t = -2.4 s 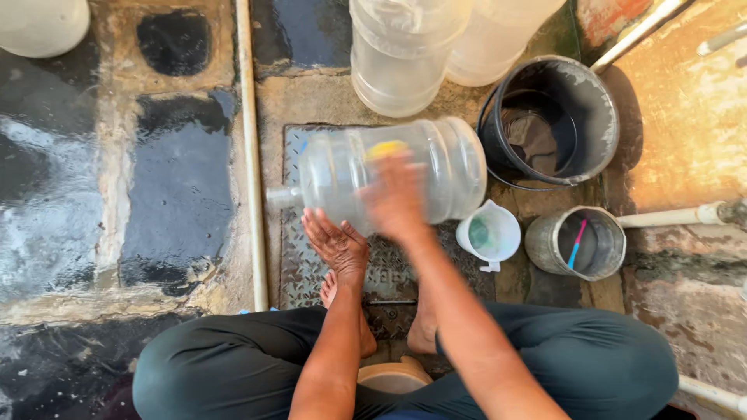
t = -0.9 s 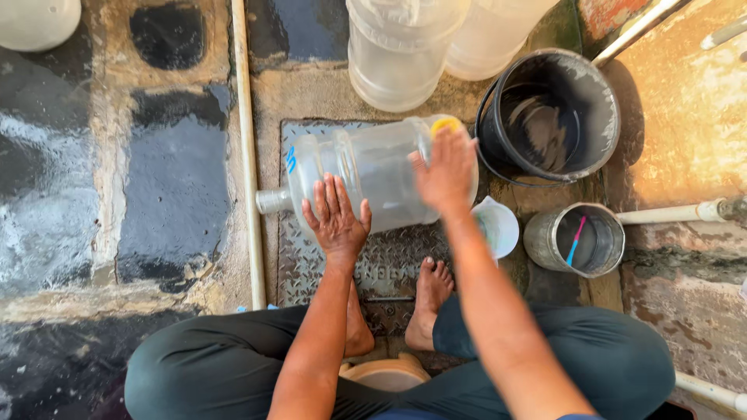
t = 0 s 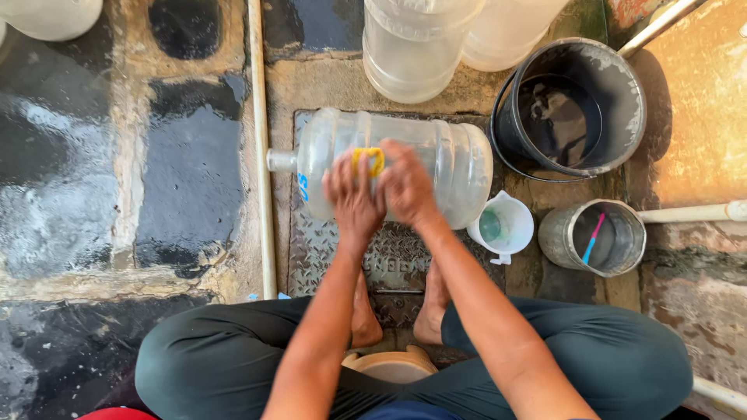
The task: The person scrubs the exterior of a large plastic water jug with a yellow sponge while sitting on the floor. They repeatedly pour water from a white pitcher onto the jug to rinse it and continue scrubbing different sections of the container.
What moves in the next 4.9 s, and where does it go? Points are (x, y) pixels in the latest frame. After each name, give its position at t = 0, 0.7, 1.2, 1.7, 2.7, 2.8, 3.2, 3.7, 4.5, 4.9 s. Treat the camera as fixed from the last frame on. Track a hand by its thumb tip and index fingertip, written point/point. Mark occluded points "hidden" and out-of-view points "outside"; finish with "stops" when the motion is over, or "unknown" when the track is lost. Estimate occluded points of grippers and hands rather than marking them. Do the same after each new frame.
large clear plastic water jug with blue lettering: (391, 169) (391, 166) (367, 171) (378, 177) (373, 170) (371, 166) (368, 170) (383, 176) (382, 164) (385, 168)
yellow sponge: (369, 161) (373, 130) (346, 135) (406, 176) (380, 139) (432, 159) (319, 129) (356, 147) (348, 121) (351, 132)
left hand: (381, 182)/(361, 158) (394, 142)/(362, 110) (373, 149)/(345, 119) (408, 199)/(402, 161) (398, 161)/(374, 133) (443, 186)/(432, 151) (339, 141)/(318, 121) (365, 164)/(352, 136) (379, 143)/(342, 114) (372, 154)/(344, 127)
right hand: (382, 171)/(385, 147) (403, 200)/(423, 174) (386, 232)/(406, 195) (449, 122)/(482, 108) (458, 165)/(474, 159) (457, 177)/(474, 168) (461, 189)/(469, 183) (458, 132)/(483, 135) (462, 160)/(485, 152) (464, 173)/(487, 164)

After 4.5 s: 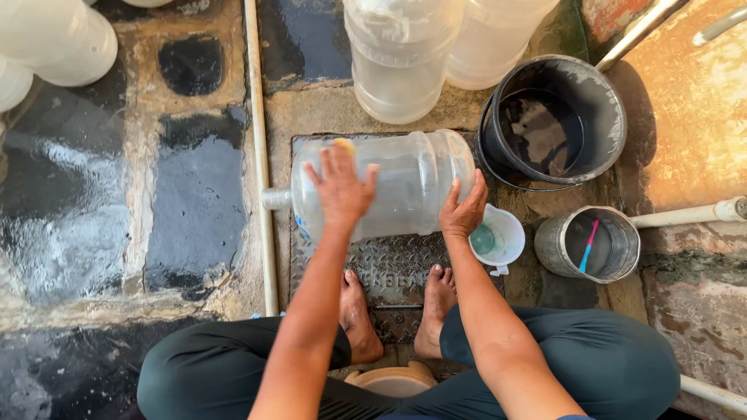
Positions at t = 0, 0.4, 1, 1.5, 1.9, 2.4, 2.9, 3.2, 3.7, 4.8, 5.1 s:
yellow sponge: (342, 148) (346, 159) (383, 191) (416, 165) (411, 169) (399, 163) (384, 154) (422, 183) (350, 150) (410, 167) hidden
left hand: (373, 167)/(337, 143) (367, 178)/(339, 154) (383, 210)/(373, 181) (419, 183)/(407, 158) (415, 187)/(400, 159) (406, 179)/(390, 152) (397, 170)/(371, 143) (413, 193)/(408, 166) (356, 161)/(339, 139) (408, 185)/(405, 164) (382, 171)/(371, 144)
right hand: (456, 178)/(479, 168) (459, 190)/(482, 179) (442, 148)/(477, 146) (478, 190)/(490, 187) (506, 217)/(495, 212) (359, 198)/(353, 184) (461, 174)/(463, 177) (462, 173)/(486, 166) (459, 176)/(485, 168) (463, 179)/(464, 175) (449, 173)/(464, 151)

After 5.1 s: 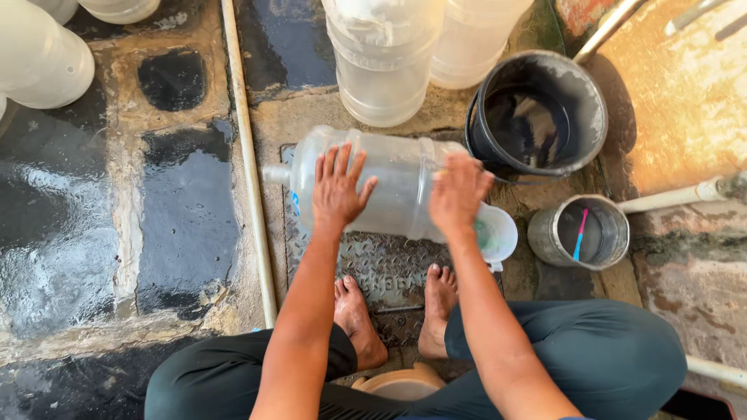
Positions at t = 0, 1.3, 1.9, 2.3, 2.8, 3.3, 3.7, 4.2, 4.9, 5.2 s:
yellow sponge: hidden (433, 149) (366, 167) (439, 152) (478, 234) (421, 174) (455, 151) (403, 150) (456, 178) (445, 175)
left hand: (372, 179)/(360, 153) (377, 206)/(351, 186) (364, 232)/(344, 215) (372, 235)/(347, 220) (375, 210)/(356, 187) (374, 204)/(351, 180) (375, 215)/(345, 193) (375, 222)/(343, 206) (374, 226)/(345, 210) (377, 233)/(348, 217)
right hand: (438, 177)/(451, 154) (416, 166)/(447, 141) (357, 188)/(377, 152) (428, 166)/(445, 141) (486, 235)/(487, 235) (421, 181)/(433, 157) (432, 168)/(455, 141) (395, 164)/(413, 137) (464, 190)/(461, 186) (478, 231)/(479, 229)

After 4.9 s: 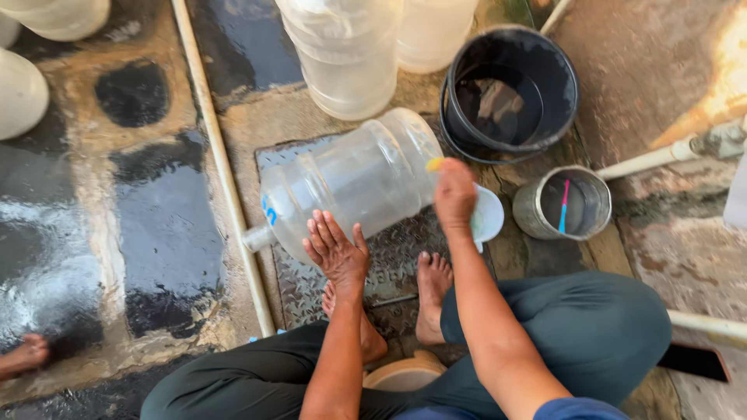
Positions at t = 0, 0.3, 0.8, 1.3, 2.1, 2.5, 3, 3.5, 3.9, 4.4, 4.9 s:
large clear plastic water jug with blue lettering: (348, 184) (353, 182) (346, 179) (339, 182) (353, 166) (370, 176) (380, 157) (378, 159) (374, 174) (380, 181) (332, 200)
yellow sponge: (435, 165) (424, 163) (405, 160) (385, 158) (418, 142) (437, 132) (420, 119) (400, 104) (381, 91) (422, 114) (372, 143)
left hand: (357, 224)/(325, 212) (361, 231)/(329, 219) (343, 195)/(315, 176) (251, 239)/(237, 250) (381, 114)/(334, 76) (392, 145)/(357, 115) (396, 141)/(361, 110) (404, 138)/(367, 102) (406, 144)/(370, 108) (392, 187)/(387, 152) (237, 198)/(210, 196)
right hand: (445, 176)/(442, 172) (466, 212)/(467, 210) (404, 158)/(428, 136) (393, 177)/(389, 149) (370, 165)/(372, 124) (450, 139)/(447, 126) (461, 207)/(461, 207) (388, 198)/(397, 166) (391, 117)/(381, 84) (420, 132)/(424, 103) (375, 171)/(378, 145)

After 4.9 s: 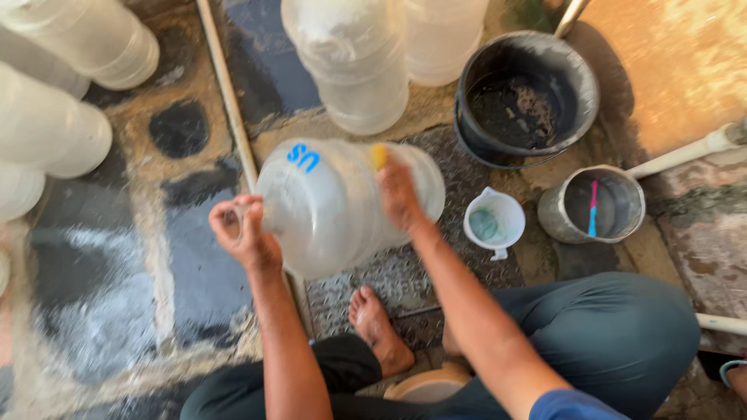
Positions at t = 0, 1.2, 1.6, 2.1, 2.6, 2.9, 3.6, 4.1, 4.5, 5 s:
large clear plastic water jug with blue lettering: (341, 208) (372, 187) (359, 177) (329, 212) (326, 225) (330, 224) (376, 192) (369, 200) (347, 205) (343, 205)
yellow sponge: (379, 155) (390, 109) (396, 178) (410, 174) (396, 172) (345, 180) (382, 133) (422, 132) (431, 164) (430, 162)
left hand: (255, 208)/(233, 206) (393, 176)/(374, 152) (378, 147)/(354, 131) (265, 210)/(228, 214) (257, 232)/(222, 226) (263, 228)/(225, 222) (398, 175)/(362, 153) (373, 214)/(365, 181) (276, 202)/(242, 199) (279, 213)/(242, 204)
right hand: (383, 180)/(385, 157) (397, 132)/(396, 106) (391, 205)/(398, 167) (416, 182)/(417, 165) (405, 179)/(399, 164) (360, 211)/(352, 184) (387, 154)/(386, 125) (430, 143)/(422, 125) (423, 169)/(419, 161) (431, 171)/(428, 160)

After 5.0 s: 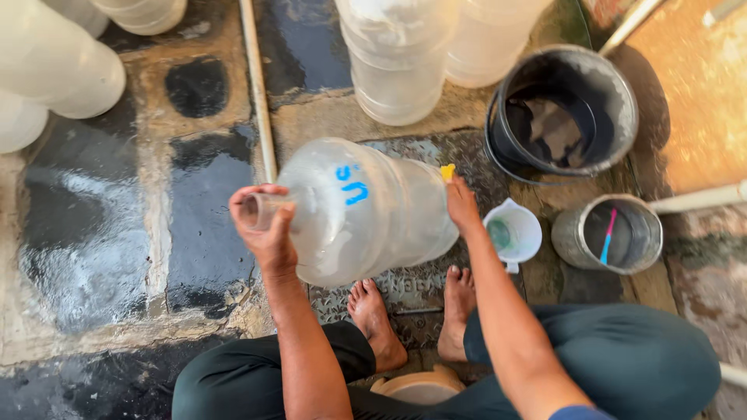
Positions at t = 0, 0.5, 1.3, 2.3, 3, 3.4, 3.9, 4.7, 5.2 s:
large clear plastic water jug with blue lettering: (360, 210) (387, 175) (417, 176) (412, 160) (410, 166) (415, 174) (419, 165) (424, 186) (434, 187)
yellow sponge: (447, 173) (538, 232) (641, 71) (536, 126) (607, 217) (527, 253) (484, 220) (450, 112) (410, 143)
white plastic pitcher: (512, 233) (512, 233) (586, 128) (578, 132) (575, 182) (513, 227) (500, 235) stops
left hand: (291, 209)/(254, 194) (393, 154)/(366, 128) (468, 140)/(451, 106) (435, 143)/(421, 117) (432, 140)/(416, 112) (439, 146)/(420, 119) (446, 140)/(427, 112) (467, 155)/(447, 129) (468, 180)/(461, 151)
right hand: (447, 182)/(445, 170) (529, 226)/(536, 231) (614, 98)/(652, 72) (538, 141)/(550, 126) (580, 211)/(599, 204) (520, 235)/(521, 241) (488, 211)/(489, 211) (450, 125)/(453, 94) (491, 145)/(495, 118)

